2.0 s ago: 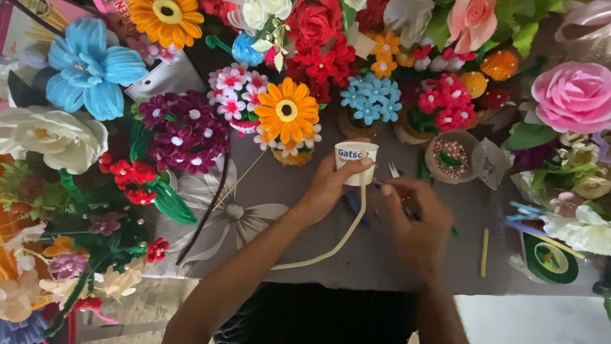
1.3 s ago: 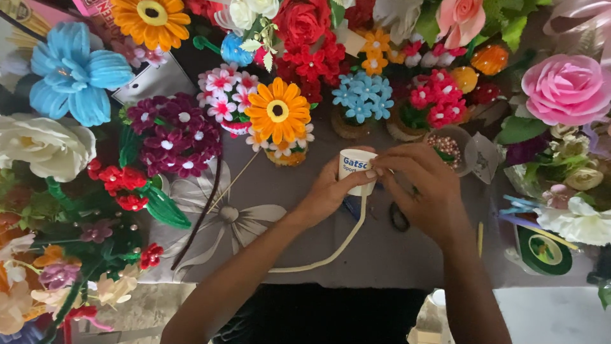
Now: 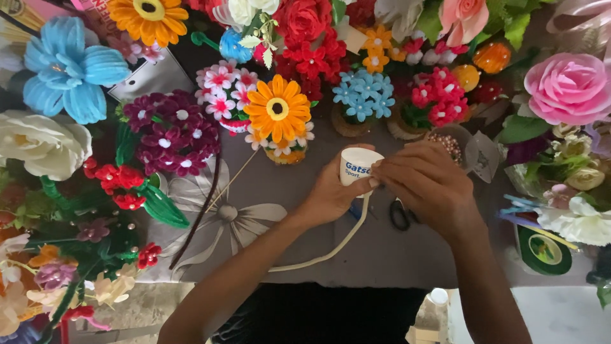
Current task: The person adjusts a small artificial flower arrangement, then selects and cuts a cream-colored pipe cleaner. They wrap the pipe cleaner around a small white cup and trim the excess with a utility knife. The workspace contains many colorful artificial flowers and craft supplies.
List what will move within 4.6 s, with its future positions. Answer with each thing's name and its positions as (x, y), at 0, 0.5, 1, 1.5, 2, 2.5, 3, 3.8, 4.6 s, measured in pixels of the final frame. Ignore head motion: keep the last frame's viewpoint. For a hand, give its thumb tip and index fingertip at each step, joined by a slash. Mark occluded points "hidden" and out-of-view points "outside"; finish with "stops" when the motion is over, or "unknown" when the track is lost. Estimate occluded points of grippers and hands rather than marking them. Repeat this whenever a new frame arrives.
small white paper cup with blue lettering: (360, 170) (360, 169) (362, 171) (361, 171) (353, 165) (358, 164) (366, 189) (326, 202) (309, 205)
long cream pipe cleaner: (340, 247) (339, 246) (340, 247) (340, 247) (337, 251) (346, 258) (433, 275) (409, 190) (397, 181)
left hand: (375, 180)/(372, 150) (378, 182)/(374, 147) (382, 190)/(378, 154) (380, 185)/(375, 154) (372, 155)/(363, 156) (351, 138)/(367, 155) (376, 200)/(380, 172) (343, 206)/(343, 186) (318, 197)/(319, 184)
right hand: (376, 166)/(377, 161) (377, 176)/(377, 167) (381, 177)/(378, 172) (382, 174)/(384, 165) (360, 194)/(357, 196) (367, 189)/(365, 189) (384, 206)/(385, 217) (384, 196)/(376, 195) (347, 224)/(362, 192)

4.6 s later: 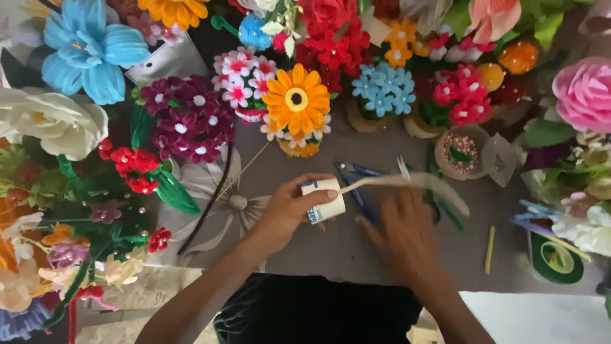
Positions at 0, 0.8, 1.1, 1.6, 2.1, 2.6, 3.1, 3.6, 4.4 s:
small white paper cup with blue lettering: (324, 200) (336, 179) (347, 173) (343, 174) stops
long cream pipe cleaner: (415, 180) (420, 169) (440, 169) (427, 177) (420, 173) stops
blue-handled wire cutters: (361, 187) (401, 220) (402, 198) (391, 215) (382, 202) (382, 198) stops
left hand: (333, 192)/(334, 178) (348, 173)/(346, 160) (359, 172)/(356, 155) (355, 175)/(354, 155) stops
right hand: (359, 221)/(376, 189) (409, 236)/(397, 212) (404, 227)/(391, 197) (397, 230)/(382, 216) (382, 214)/(373, 205) (383, 211)/(375, 206) (385, 210)/(378, 216) stops

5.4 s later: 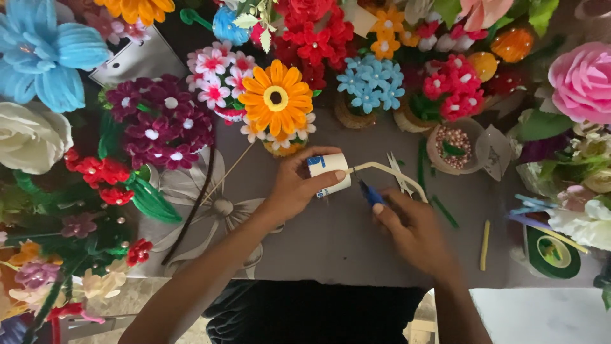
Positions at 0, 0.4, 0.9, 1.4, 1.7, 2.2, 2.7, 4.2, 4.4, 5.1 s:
long cream pipe cleaner: (402, 177) (415, 188) (415, 188) (415, 188) (415, 188) (415, 188) (375, 171) (348, 271) stops
blue-handled wire cutters: (371, 196) (384, 202) (359, 203) stops
right hand: (378, 204)/(375, 220) (373, 207)/(386, 182) (353, 212)/(376, 188) (356, 180)/(356, 176) (356, 179)/(358, 175) (357, 176)/(355, 179) (379, 173)/(376, 167) (345, 210)/(344, 192) (349, 206)/(347, 198) (345, 202)/(348, 197)

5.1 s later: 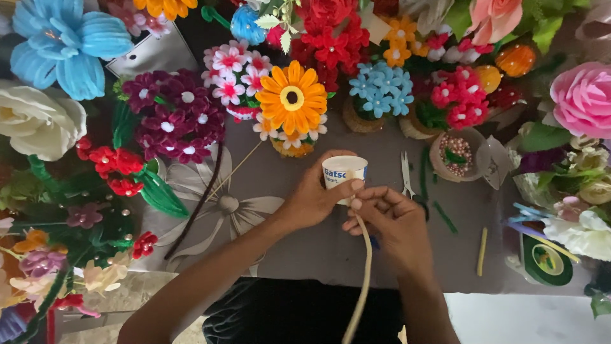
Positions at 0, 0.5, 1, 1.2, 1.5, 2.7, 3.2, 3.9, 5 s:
small white paper cup with blue lettering: (345, 178) (343, 179) (345, 183) (345, 184) (345, 185) (337, 174) (338, 173) (355, 193) (342, 178)
long cream pipe cleaner: (368, 268) (344, 248) (339, 253) (338, 254) (339, 256) (337, 244) (351, 247) (423, 254) (423, 191)
left hand: (359, 184)/(354, 157) (358, 183)/(354, 159) (361, 189)/(357, 166) (360, 190)/(357, 168) (360, 191)/(356, 170) (350, 171)/(347, 153) (344, 163)/(349, 153) (364, 199)/(365, 172) (354, 179)/(351, 163)
right hand: (353, 203)/(355, 198) (361, 202)/(366, 195) (362, 181)/(359, 180) (362, 182)/(361, 181) (362, 181)/(362, 178) (346, 202)/(345, 202) (346, 198)/(342, 202) (375, 208)/(372, 210) (359, 228)/(379, 195)

